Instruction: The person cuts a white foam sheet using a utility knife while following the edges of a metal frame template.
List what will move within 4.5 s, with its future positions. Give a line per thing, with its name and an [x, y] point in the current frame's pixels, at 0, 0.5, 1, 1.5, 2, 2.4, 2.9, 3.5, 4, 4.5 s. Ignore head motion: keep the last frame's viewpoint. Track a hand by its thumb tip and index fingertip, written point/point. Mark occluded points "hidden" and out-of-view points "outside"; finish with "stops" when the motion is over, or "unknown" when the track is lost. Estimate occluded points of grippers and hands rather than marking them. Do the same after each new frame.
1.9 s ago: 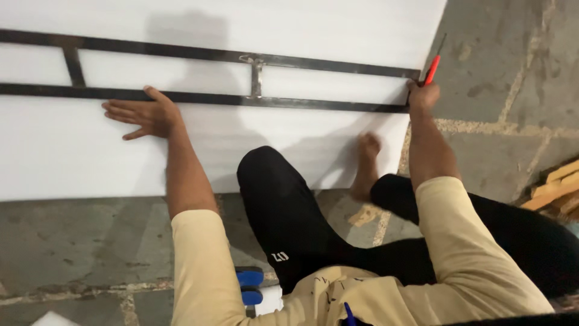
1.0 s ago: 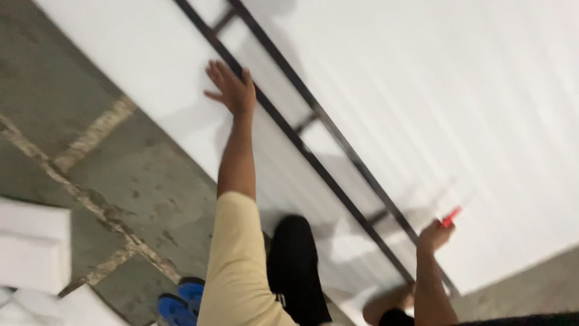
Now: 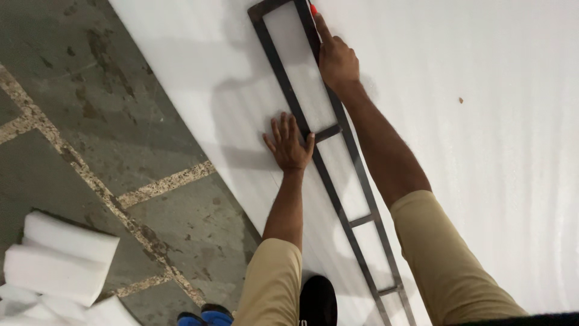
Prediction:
dark ladder-shaped metal frame template: [361, 221] [361, 219] [361, 220] [358, 210] [356, 205] [367, 221] [370, 224] [369, 228] [386, 217] [398, 205]
red utility knife: [314, 11] [311, 7] [335, 76] [384, 224] [416, 315] outside outside outside outside outside
left hand: [312, 132]/[291, 115] [314, 132]/[292, 115] [312, 131]/[289, 114] [309, 119]/[288, 101] [346, 209]/[329, 192] [366, 253]/[350, 235] [368, 259]/[355, 237] [364, 246]/[347, 230] [376, 224]/[363, 212] [393, 238]/[376, 223]
right hand: [326, 46]/[319, 13] [324, 37]/[316, 2] [340, 108]/[337, 77] [392, 242]/[387, 222] outside/[418, 312] outside outside outside outside [434, 324]/outside

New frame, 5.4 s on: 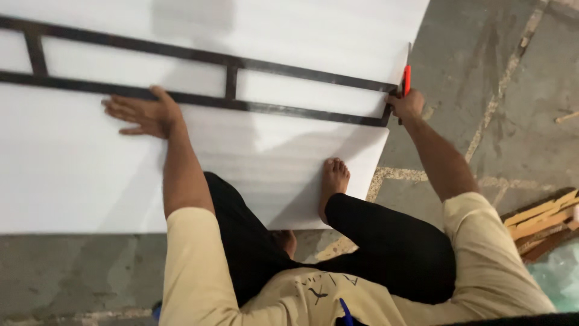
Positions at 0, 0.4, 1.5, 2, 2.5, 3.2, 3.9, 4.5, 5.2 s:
dark ladder-shaped metal frame template: [36, 54] [35, 52] [82, 51] [16, 51] outside outside [45, 44] [85, 57] [68, 50]
red utility knife: [407, 79] [409, 83] [335, 23] outside outside outside [85, 17] [357, 74] [460, 65]
left hand: [151, 81]/[108, 96] [155, 85]/[109, 98] outside outside outside outside outside [64, 71]/[23, 79] [204, 83]/[159, 94]
right hand: [388, 99]/[397, 99] [384, 91]/[394, 96] [312, 30]/[316, 31] outside outside outside [117, 26]/[84, 8] [386, 84]/[357, 71] [457, 81]/[459, 60]

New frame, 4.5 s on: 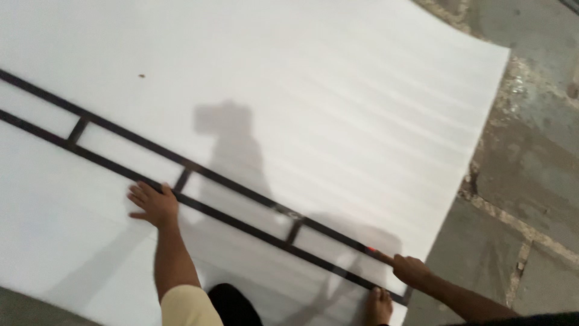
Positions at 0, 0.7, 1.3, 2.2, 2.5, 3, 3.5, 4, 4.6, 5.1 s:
dark ladder-shaped metal frame template: [183, 180] [182, 178] [186, 181] [211, 144] stops
red utility knife: [373, 251] [457, 269] [425, 269] [437, 233] [435, 232] [436, 229] [435, 231] [432, 231] [432, 234] [434, 237]
left hand: [165, 185]/[136, 183] [254, 221]/[218, 219] [255, 220]/[219, 219] [272, 186]/[241, 183] [271, 185]/[237, 184] [269, 187]/[237, 184] [271, 188]/[238, 186] [269, 187]/[235, 185] stops
right hand: [396, 267]/[373, 248] [455, 282]/[455, 264] [404, 272]/[410, 277] [421, 236]/[427, 241] [418, 236]/[424, 239] [416, 236]/[423, 237] [417, 239]/[424, 242] [417, 239]/[424, 241] [418, 242]/[426, 243] [416, 244]/[422, 247]

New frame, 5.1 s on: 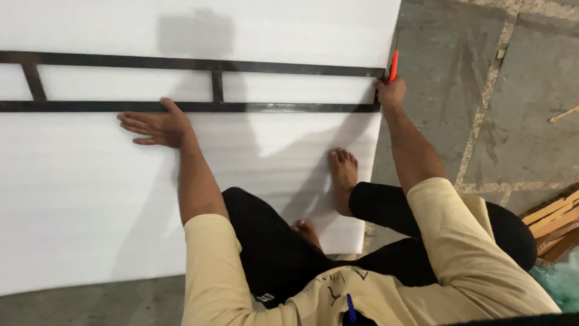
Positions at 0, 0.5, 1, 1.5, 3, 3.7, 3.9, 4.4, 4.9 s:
dark ladder-shaped metal frame template: [33, 81] [32, 82] [43, 80] [44, 76] [2, 78] outside [3, 78] [56, 76] [84, 84]
red utility knife: [394, 65] [393, 68] [397, 66] [381, 57] outside outside outside [88, 48] [323, 65]
left hand: [163, 100]/[122, 114] [164, 100]/[122, 115] [166, 96]/[125, 112] [168, 95]/[131, 112] outside outside outside outside [39, 101]/[5, 112]
right hand: [375, 82]/[383, 82] [374, 80]/[385, 80] [372, 76]/[382, 81] [356, 68]/[361, 73] outside outside outside [118, 55]/[87, 40] [357, 72]/[325, 61]

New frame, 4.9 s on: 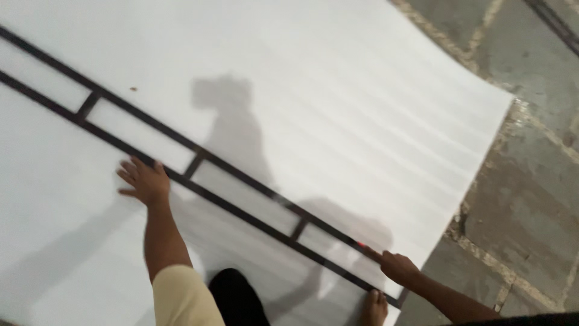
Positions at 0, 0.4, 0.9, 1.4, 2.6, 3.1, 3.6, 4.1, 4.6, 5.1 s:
dark ladder-shaped metal frame template: [194, 166] [191, 167] [191, 165] [194, 168] [248, 161] [240, 161] [214, 134] [222, 150] [308, 167] [336, 200]
red utility knife: [362, 245] [426, 287] [428, 277] [428, 283] [429, 243] [433, 246] [433, 251] [392, 212] [333, 131] [297, 56]
left hand: [159, 162]/[130, 157] [248, 211]/[215, 205] [259, 216]/[226, 209] [256, 211]/[228, 207] [269, 187]/[242, 181] [270, 186]/[243, 182] [278, 188]/[247, 183] [246, 168]/[217, 173] [248, 89]/[218, 66] [291, 136]/[264, 112]
right hand: [385, 265]/[365, 243] [440, 302]/[418, 280] [418, 280]/[426, 274] [406, 282]/[412, 283] [414, 253]/[422, 253] [416, 254]/[422, 254] [420, 247]/[427, 253] [380, 211]/[387, 210] [325, 145]/[331, 132] [301, 75]/[306, 53]

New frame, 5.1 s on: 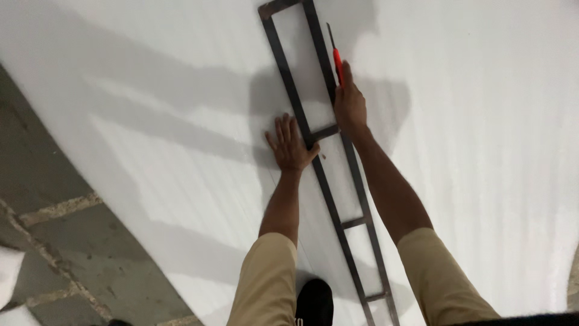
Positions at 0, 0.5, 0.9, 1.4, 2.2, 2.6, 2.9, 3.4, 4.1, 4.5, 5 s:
dark ladder-shaped metal frame template: [354, 222] [358, 239] [358, 242] [348, 214] [226, 140] [238, 142] [237, 144] [232, 153] [325, 169] [322, 166] [264, 107]
red utility knife: [337, 63] [317, 45] [315, 39] [338, 131] [399, 250] [444, 286] [455, 281] [438, 278] [455, 243] [458, 243] [459, 241]
left hand: [317, 146]/[291, 118] [318, 166]/[294, 142] [321, 169]/[297, 146] [306, 140]/[279, 114] [205, 142]/[177, 135] [282, 194]/[253, 185] [292, 199]/[261, 191] [283, 193]/[256, 186] [309, 163]/[283, 157] [299, 163]/[275, 155] [319, 167]/[288, 159]
right hand: [339, 86]/[349, 61] [326, 74]/[323, 48] [331, 68]/[321, 38] [345, 158]/[342, 131] [417, 271]/[403, 246] [459, 305]/[444, 282] [445, 285]/[452, 277] [419, 278]/[425, 279] [440, 249]/[444, 252] [440, 249]/[449, 254] [441, 244]/[469, 233]

